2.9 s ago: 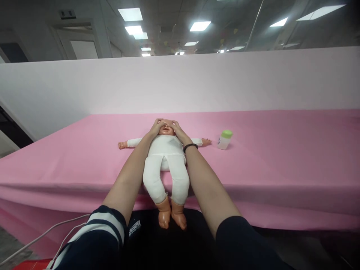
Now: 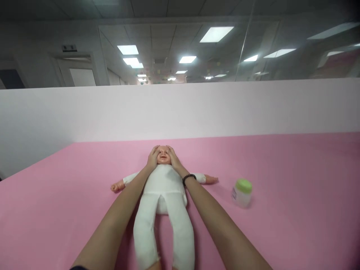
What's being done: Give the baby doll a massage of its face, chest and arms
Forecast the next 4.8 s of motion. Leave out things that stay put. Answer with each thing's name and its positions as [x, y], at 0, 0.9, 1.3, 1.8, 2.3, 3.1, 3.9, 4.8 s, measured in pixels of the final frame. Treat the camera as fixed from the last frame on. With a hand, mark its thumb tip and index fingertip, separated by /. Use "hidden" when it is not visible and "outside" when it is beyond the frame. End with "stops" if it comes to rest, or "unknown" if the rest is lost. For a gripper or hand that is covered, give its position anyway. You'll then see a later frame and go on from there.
baby doll in white suit: [164, 187] [163, 178] stops

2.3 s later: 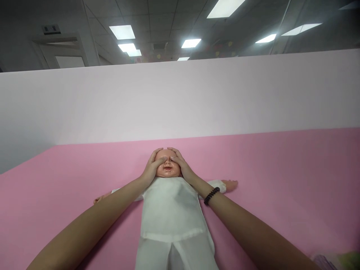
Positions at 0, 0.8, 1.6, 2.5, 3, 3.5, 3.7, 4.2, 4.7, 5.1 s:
left hand: [166, 157]/[163, 149] [161, 156]/[162, 149] [162, 156]/[161, 150] [162, 155]/[161, 149] [164, 155]/[161, 149] [162, 155]/[161, 149] [161, 155]/[161, 149] [165, 156]/[161, 149] [161, 155]/[162, 149] [171, 167]/[163, 148]
right hand: [171, 157]/[168, 149] [172, 157]/[168, 149] [172, 156]/[169, 149] [171, 157]/[168, 149] [170, 157]/[168, 149] [171, 157]/[168, 149] [172, 156]/[169, 149] [169, 157]/[168, 149] [170, 157]/[168, 148] [172, 177]/[171, 147]

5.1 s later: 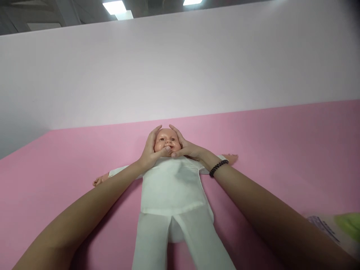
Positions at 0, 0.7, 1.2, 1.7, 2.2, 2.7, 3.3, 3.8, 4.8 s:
left hand: [170, 145]/[161, 127] [167, 154]/[161, 129] [169, 155]/[161, 128] [166, 154]/[162, 128] [168, 154]/[162, 128] [162, 156]/[161, 129] [167, 154]/[161, 129] [163, 155]/[161, 129] [162, 155]/[161, 129]

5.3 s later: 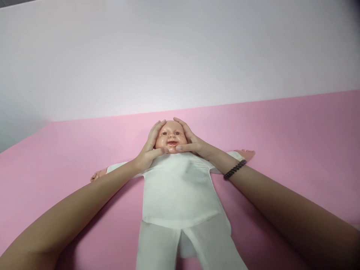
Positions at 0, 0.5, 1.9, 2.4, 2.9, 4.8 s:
baby doll in white suit: [178, 195] [178, 194] [181, 181] stops
lotion bottle with green cap: hidden outside hidden hidden [249, 231] [296, 194]
left hand: [167, 150]/[166, 121] [170, 150]/[159, 124] [185, 178]/[245, 194] [183, 185]/[241, 198] [189, 192]/[240, 199] unknown
right hand: [174, 148]/[174, 117] [171, 147]/[181, 120] unknown

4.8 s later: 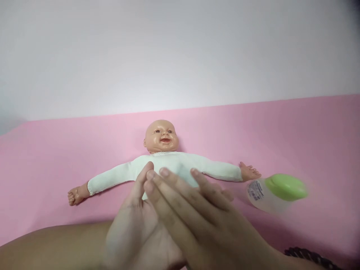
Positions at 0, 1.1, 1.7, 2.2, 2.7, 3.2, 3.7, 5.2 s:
baby doll in white suit: [169, 184] [169, 190] [167, 193] stops
right hand: [164, 234]/[143, 189] [175, 204]/[153, 183] [179, 190]/[168, 164] [187, 207]/[168, 203] [178, 184]/[164, 159] [190, 195]/[170, 191] [184, 198]/[167, 198] [182, 200]/[164, 196]

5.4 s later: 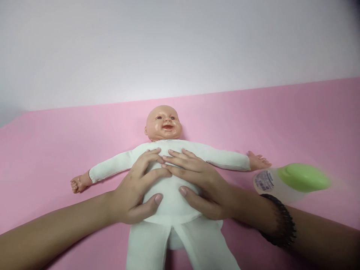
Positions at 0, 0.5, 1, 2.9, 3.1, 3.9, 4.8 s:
left hand: [163, 196]/[175, 175] [160, 183]/[166, 160] [157, 204]/[177, 190] [108, 146]/[103, 139] [109, 147]/[101, 144] [118, 167]/[113, 147] [136, 185]/[146, 181]
right hand: [181, 188]/[160, 170] [182, 171]/[172, 155] [188, 188]/[172, 188] [223, 142]/[239, 125] [228, 143]/[233, 127] [229, 157]/[250, 132] [209, 185]/[190, 181]

